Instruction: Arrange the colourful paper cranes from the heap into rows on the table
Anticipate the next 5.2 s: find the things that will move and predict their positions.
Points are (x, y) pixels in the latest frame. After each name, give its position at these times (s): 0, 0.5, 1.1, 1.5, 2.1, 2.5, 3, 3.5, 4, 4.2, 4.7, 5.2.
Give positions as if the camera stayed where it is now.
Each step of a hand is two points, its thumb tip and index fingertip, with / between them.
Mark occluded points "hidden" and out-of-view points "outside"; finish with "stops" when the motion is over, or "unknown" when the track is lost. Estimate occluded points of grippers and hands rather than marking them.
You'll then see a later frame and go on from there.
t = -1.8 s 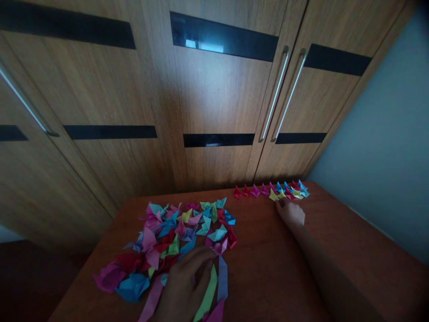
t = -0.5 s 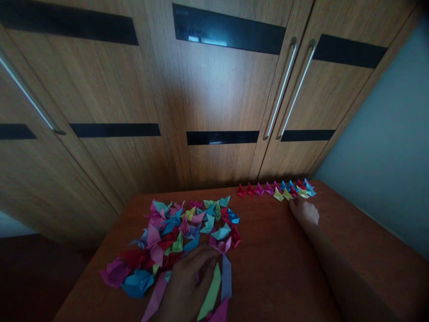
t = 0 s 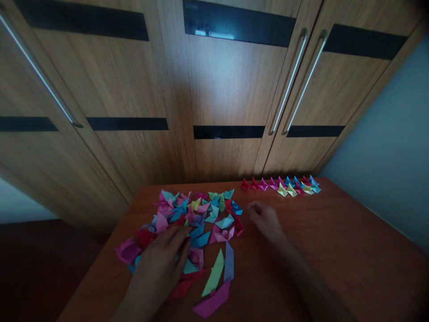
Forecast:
pink paper crane: (219, 235) (219, 235) (223, 233) (223, 234) (233, 228) (275, 195) (272, 189) stops
left hand: (187, 243)/(193, 230) (183, 254)/(195, 255) (217, 235)/(220, 234) (216, 237)/(221, 234) (211, 231)/(215, 227) (212, 235)/(219, 231) (215, 239)/(222, 235) (214, 237)/(219, 234) (203, 238)/(209, 230) (214, 238)/(218, 233) (214, 237)/(218, 235) (238, 232)/(239, 235)
right hand: (250, 208)/(248, 211) (243, 218)/(241, 223) (232, 236)/(227, 236) (230, 239)/(227, 238) (240, 227)/(238, 230) (278, 201)/(279, 202) (276, 195)/(278, 197) (275, 196)/(278, 198) (261, 211)/(261, 214) (259, 213)/(259, 217) stops

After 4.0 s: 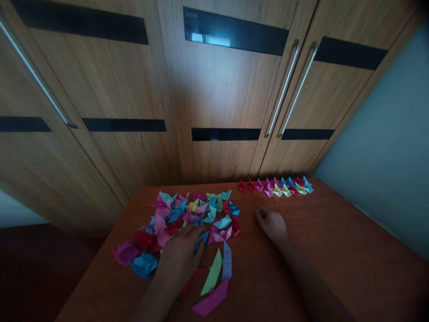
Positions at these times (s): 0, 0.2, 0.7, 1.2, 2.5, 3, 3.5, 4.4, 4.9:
red paper crane: (236, 227) (236, 227) (236, 227) (237, 226) hidden (259, 192) stops
mint paper crane: (223, 223) (223, 223) (223, 223) (223, 223) (223, 223) (223, 223) (223, 223) (224, 224) (235, 218)
left hand: (201, 238)/(208, 230) (213, 238)/(217, 233) (212, 237)/(216, 235) (236, 232)/(236, 235) unknown
right hand: (258, 211)/(258, 215) (256, 213)/(256, 217) (254, 215)/(254, 219) (255, 214)/(253, 218) (257, 223)/(253, 223) stops

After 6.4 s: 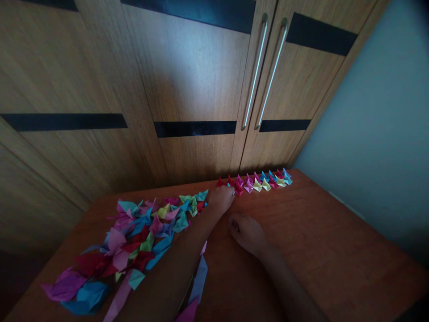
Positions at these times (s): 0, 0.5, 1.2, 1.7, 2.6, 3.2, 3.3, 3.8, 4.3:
right hand: (234, 226)/(231, 227) (234, 226)/(231, 227) (236, 195)/(239, 189) (238, 194)/(237, 194) (242, 196)/(240, 195) (242, 194)/(240, 192) (242, 194)/(240, 192) (234, 197)/(232, 192) (231, 198)/(228, 196)

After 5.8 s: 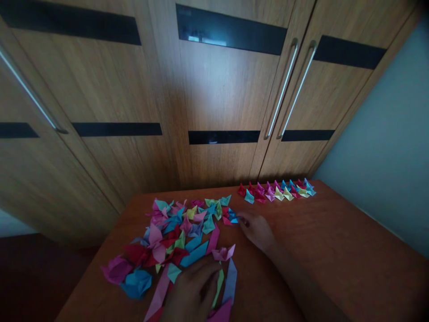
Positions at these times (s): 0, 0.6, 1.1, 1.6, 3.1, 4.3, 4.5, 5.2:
blue paper crane: (233, 216) (220, 234) (220, 243) (222, 243) (250, 210) (248, 205) stops
left hand: (216, 275)/(228, 270) (211, 241)/(215, 222) (213, 248)/(220, 239) (215, 251)/(224, 244) (214, 246)/(218, 242) (210, 244)/(215, 238) (194, 236)/(198, 227) (205, 246)/(210, 240)
right hand: (241, 220)/(236, 216) (235, 237)/(227, 234) (228, 249)/(221, 238) (228, 249)/(221, 248) (258, 215)/(255, 212) (253, 210)/(252, 205) (252, 213)/(250, 210) (233, 248)/(230, 250)

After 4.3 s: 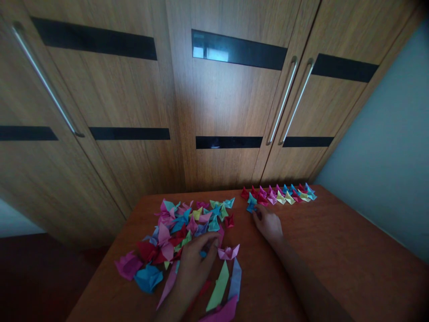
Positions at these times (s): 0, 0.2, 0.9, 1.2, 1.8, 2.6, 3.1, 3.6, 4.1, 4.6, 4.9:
mint paper crane: (214, 224) (214, 224) (214, 224) (214, 224) (214, 224) (224, 244) (224, 244) (226, 244) (226, 247) (224, 244) (260, 206)
left hand: (217, 241)/(221, 236) (202, 233)/(205, 226) (212, 244)/(216, 238) (211, 233)/(213, 229) (205, 228)/(208, 231) (213, 249)/(218, 236) (215, 244)/(218, 241) (218, 251)/(225, 247) (218, 252)/(226, 246) (214, 245)/(218, 238) (213, 247)/(220, 242)
right hand: (256, 212)/(255, 207) (256, 215)/(253, 212) (238, 247)/(235, 249) (236, 246)/(232, 246) (242, 238)/(237, 240) (235, 247)/(230, 247) (234, 248)/(230, 248) (234, 250)/(228, 246) (235, 249)/(229, 248) (236, 247)/(232, 247) (269, 215)/(266, 214)

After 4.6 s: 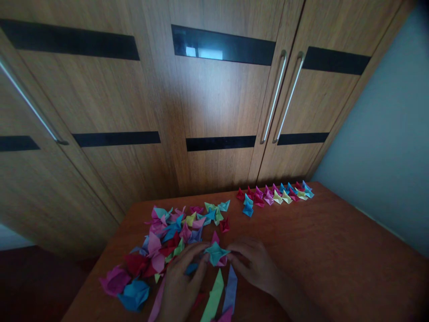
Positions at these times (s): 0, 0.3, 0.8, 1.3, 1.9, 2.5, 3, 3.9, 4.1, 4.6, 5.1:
mint paper crane: (217, 253) (255, 209) stops
red paper crane: (172, 242) (172, 242) (172, 242) (172, 242) (172, 242) (173, 243) (173, 243) (193, 227) (213, 237) (219, 255) (220, 256)
left hand: (205, 256)/(210, 247) (205, 258)/(212, 251) (205, 261)/(215, 256) (205, 263)/(215, 257) (204, 262)/(215, 255) (177, 238)/(180, 229) (168, 245)/(168, 250) (185, 242)/(188, 243) (201, 250)/(208, 245) (209, 260)/(213, 251) (210, 260)/(218, 256)
right hand: (230, 256)/(225, 256) (264, 218)/(262, 217) (264, 216)/(265, 217) (264, 214)/(265, 215) (240, 237)/(239, 242) (240, 237)/(234, 238) (239, 240)/(234, 239) (239, 238)/(234, 237) (236, 241)/(230, 236) (229, 256)/(223, 250) (228, 261)/(221, 250)

